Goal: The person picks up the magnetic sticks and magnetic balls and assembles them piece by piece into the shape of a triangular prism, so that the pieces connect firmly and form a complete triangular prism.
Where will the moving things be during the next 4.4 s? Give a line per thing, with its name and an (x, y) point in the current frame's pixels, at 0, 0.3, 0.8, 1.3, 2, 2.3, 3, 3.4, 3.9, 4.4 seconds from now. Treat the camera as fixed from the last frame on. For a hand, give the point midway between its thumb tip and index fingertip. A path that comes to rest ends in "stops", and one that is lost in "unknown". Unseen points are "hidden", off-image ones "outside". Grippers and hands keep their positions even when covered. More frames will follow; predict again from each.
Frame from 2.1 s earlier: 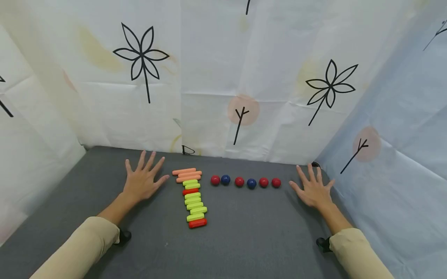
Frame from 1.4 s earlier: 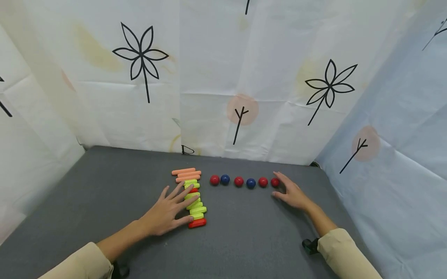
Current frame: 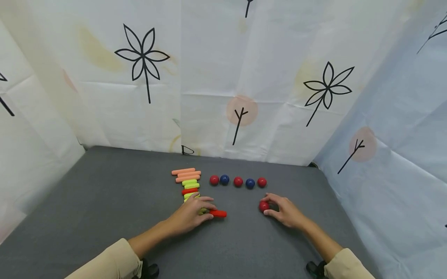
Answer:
red magnetic stick: (219, 214) (227, 208) (236, 210) (240, 208) (240, 207) (240, 207) (240, 207) (240, 208) (247, 209) (247, 210)
red magnetic ball: (265, 206) (258, 210) (248, 213) (253, 210) (253, 210) (253, 210) (253, 210) (253, 213) (255, 221) (254, 222)
red magnetic ball: (214, 180) (214, 180) (214, 180) (214, 180) (215, 180) (216, 185) (228, 203) (229, 203) (240, 199) (241, 199)
left hand: (213, 215) (222, 209) (232, 210) (222, 192) (214, 181) (215, 187) (227, 205) (225, 203) (200, 212) (192, 219)
right hand: (262, 208) (255, 211) (245, 215) (249, 212) (250, 212) (249, 212) (249, 212) (251, 213) (252, 223) (252, 225)

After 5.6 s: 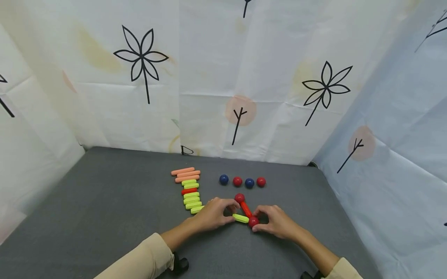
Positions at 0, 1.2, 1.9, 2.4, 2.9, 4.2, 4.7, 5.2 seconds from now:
yellow magnetic stick: (196, 210) (198, 212) (227, 204) (233, 205) stops
blue magnetic ball: (223, 179) (223, 179) (223, 179) (223, 179) (223, 179) (222, 211) (226, 217) (227, 217)
left hand: (236, 216) (198, 213) (226, 202) (231, 202) (222, 179) (222, 207) (227, 216) (227, 215)
right hand: (251, 225) (251, 226) (251, 225) (251, 225) (251, 225) (252, 225) (252, 226) (247, 207)

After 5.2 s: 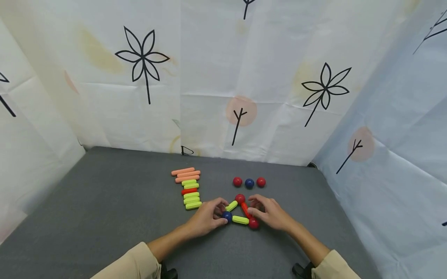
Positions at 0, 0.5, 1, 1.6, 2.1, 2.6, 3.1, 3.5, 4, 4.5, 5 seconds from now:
yellow magnetic stick: (193, 205) (193, 205) (193, 205) (193, 205) (193, 205) (194, 204) (205, 202) (226, 191) (241, 188) stops
left hand: (227, 215) (227, 215) (228, 214) (227, 214) (197, 201) (193, 207) (203, 201) (225, 194) (240, 192) (243, 193) (215, 188)
right hand: (247, 207) (238, 198) (240, 198) (250, 218) stops

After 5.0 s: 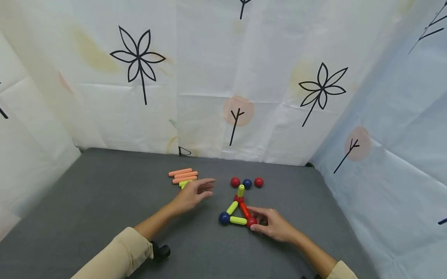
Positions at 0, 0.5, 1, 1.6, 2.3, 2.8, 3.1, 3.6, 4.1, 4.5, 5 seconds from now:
yellow magnetic stick: (190, 203) (189, 205) (207, 207) (227, 211) stops
red magnetic ball: (235, 182) (235, 182) (235, 182) (235, 182) (235, 182) (235, 182) (235, 182) (236, 181) (233, 183) (228, 204) (228, 204)
left hand: (213, 189) (191, 204) (209, 205) (229, 210) (225, 214) (223, 188) (230, 180) (236, 181) (233, 180) (228, 199) (225, 184)

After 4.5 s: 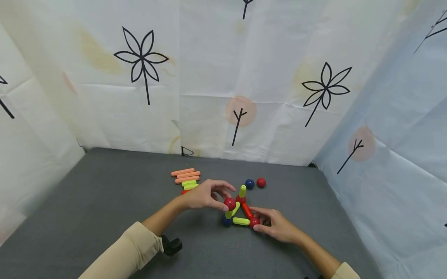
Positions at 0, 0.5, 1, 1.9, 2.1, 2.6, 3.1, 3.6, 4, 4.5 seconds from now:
long peach magnetic stick: (187, 179) (187, 179) (187, 179) (187, 179) (187, 179) (187, 179) (187, 179) (187, 179) (187, 179) (196, 172)
left hand: (230, 200) (227, 184) (236, 179) (248, 183) (248, 177) (243, 180) (238, 176) (188, 173) (182, 181) (193, 174)

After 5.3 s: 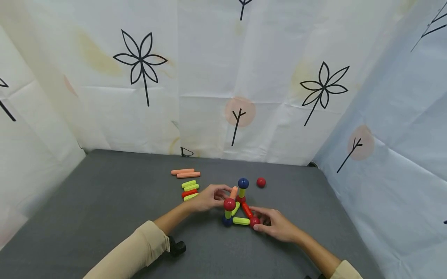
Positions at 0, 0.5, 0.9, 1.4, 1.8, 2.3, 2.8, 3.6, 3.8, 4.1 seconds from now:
blue magnetic ball: (228, 222) (228, 222) (228, 222) (228, 222) (228, 222) (228, 222) (228, 222) (228, 222) (227, 221) (223, 213)
yellow magnetic stick: (228, 215) (228, 215) (228, 215) (228, 215) (228, 215) (228, 215) (228, 215) (228, 215) (227, 214) (222, 206)
red magnetic ball: (229, 205) (229, 205) (229, 205) (229, 205) (229, 205) (229, 205) (229, 205) (229, 205) (228, 204) (223, 195)
yellow magnetic stick: (190, 197) (190, 197) (190, 197) (190, 197) (193, 199) (219, 187) (236, 193) (236, 192) (236, 193) (234, 188)
left hand: (231, 200) (232, 201) (212, 192) (192, 197) (194, 201) (219, 184) (235, 190) (228, 212) (230, 213) (224, 206)
right hand: (250, 219) (250, 218) (250, 219) (250, 219) (250, 219) (250, 218) (250, 219) (250, 219) (249, 219) (249, 208)

